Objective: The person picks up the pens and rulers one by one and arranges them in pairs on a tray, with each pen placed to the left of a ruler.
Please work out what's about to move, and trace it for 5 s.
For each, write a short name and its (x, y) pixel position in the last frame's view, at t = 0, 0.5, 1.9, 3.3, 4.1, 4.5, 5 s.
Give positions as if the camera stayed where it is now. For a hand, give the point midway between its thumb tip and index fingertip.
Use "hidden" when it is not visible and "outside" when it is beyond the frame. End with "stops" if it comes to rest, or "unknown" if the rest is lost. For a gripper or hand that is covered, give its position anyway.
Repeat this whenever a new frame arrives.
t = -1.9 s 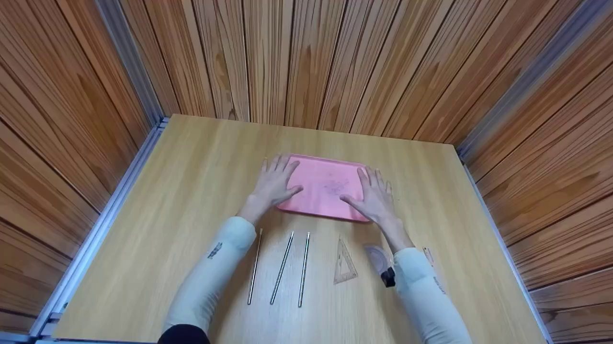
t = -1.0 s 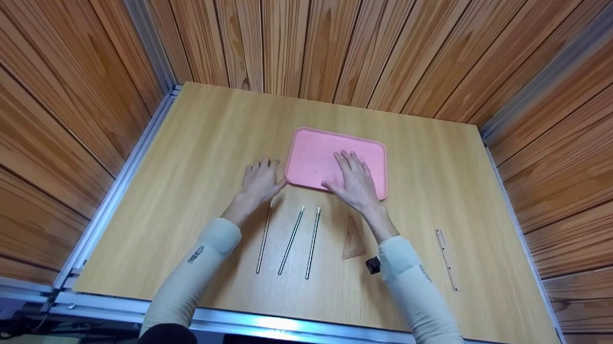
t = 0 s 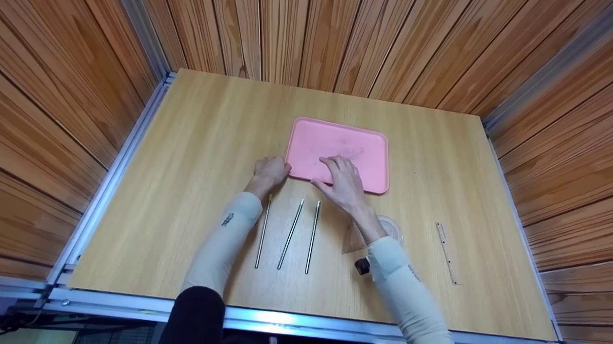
red pencil: (262, 232) (262, 232) (268, 243) (307, 166) (302, 158) (300, 156) (298, 154)
left hand: (290, 172) (288, 169) (291, 156) stops
right hand: (320, 171) (289, 197) (272, 231) (312, 159) (306, 152) stops

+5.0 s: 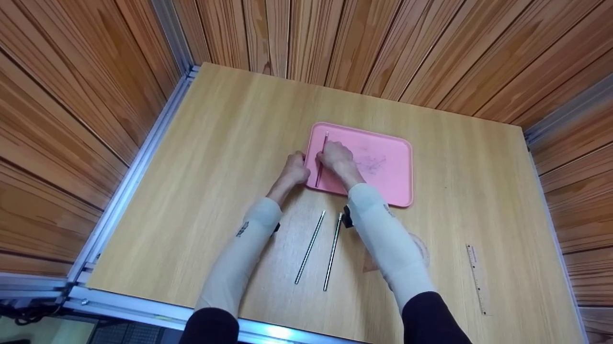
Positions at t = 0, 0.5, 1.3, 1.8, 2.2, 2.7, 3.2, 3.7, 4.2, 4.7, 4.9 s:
clear triangle ruler: (369, 263) (369, 263) (369, 263) (369, 263) (369, 263) (377, 258) (379, 255) (381, 253) (378, 224) (361, 182) (353, 172)
right hand: (327, 158) (328, 158) (341, 164) (379, 195) (383, 226) (381, 251) (385, 249) (390, 246) (387, 214) (372, 181) (365, 171)

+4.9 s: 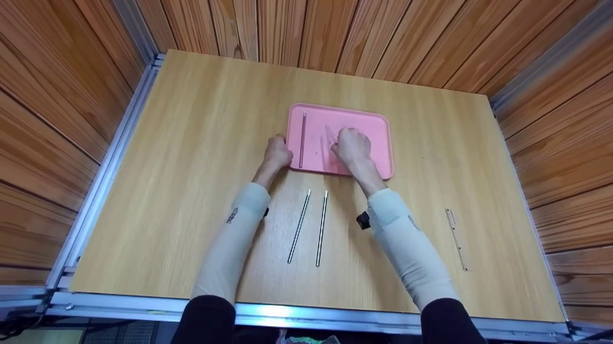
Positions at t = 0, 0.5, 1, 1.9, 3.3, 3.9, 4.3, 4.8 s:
clear triangle ruler: (332, 148) (319, 143) stops
green pencil: (322, 228) (322, 228) (322, 228) (322, 228) (322, 228) (322, 228) (322, 228) (318, 260)
right hand: (344, 147) (330, 137) (325, 138) (324, 142) (322, 143) (314, 184) (312, 200) (312, 203)

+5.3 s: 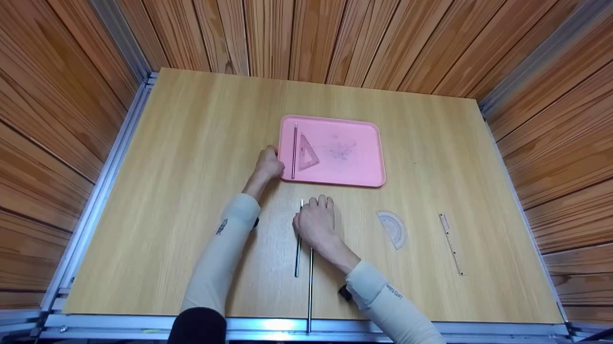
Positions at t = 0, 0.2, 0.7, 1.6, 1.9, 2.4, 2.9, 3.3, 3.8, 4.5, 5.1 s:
dark blue pencil: (299, 239) (302, 237) (311, 217) (330, 163) (332, 157) stops
right hand: (308, 216) (309, 214) (319, 195) (337, 146) (339, 140) (334, 138) (333, 139) (334, 139) (330, 132) (360, 159) (382, 194)

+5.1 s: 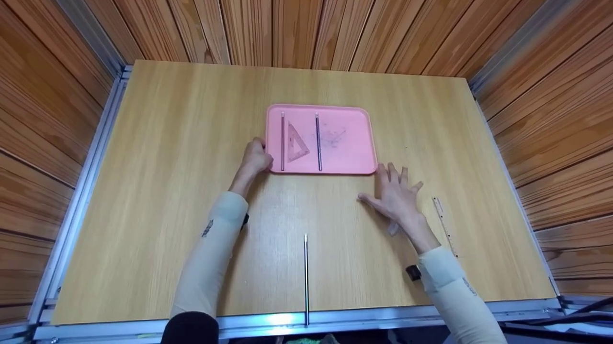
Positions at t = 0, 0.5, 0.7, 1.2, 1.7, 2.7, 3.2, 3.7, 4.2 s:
clear protractor: (393, 224) (381, 205) (381, 205) (380, 206) (378, 195) (350, 139) (340, 136) (337, 138) (336, 141)
right hand: (375, 181) (382, 200) (385, 205) (386, 207) (384, 195) (357, 140) (343, 134) stops

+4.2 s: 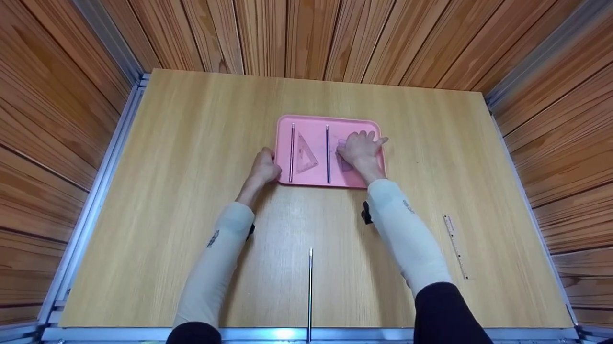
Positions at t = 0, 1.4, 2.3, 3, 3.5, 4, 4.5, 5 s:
green pencil: (310, 294) (310, 294) (311, 294) (315, 249) (300, 245) (300, 245) (293, 243) (298, 241)
right hand: (351, 148) (338, 164) (317, 262) (322, 225) (318, 217) (309, 208) (298, 226) (300, 224)

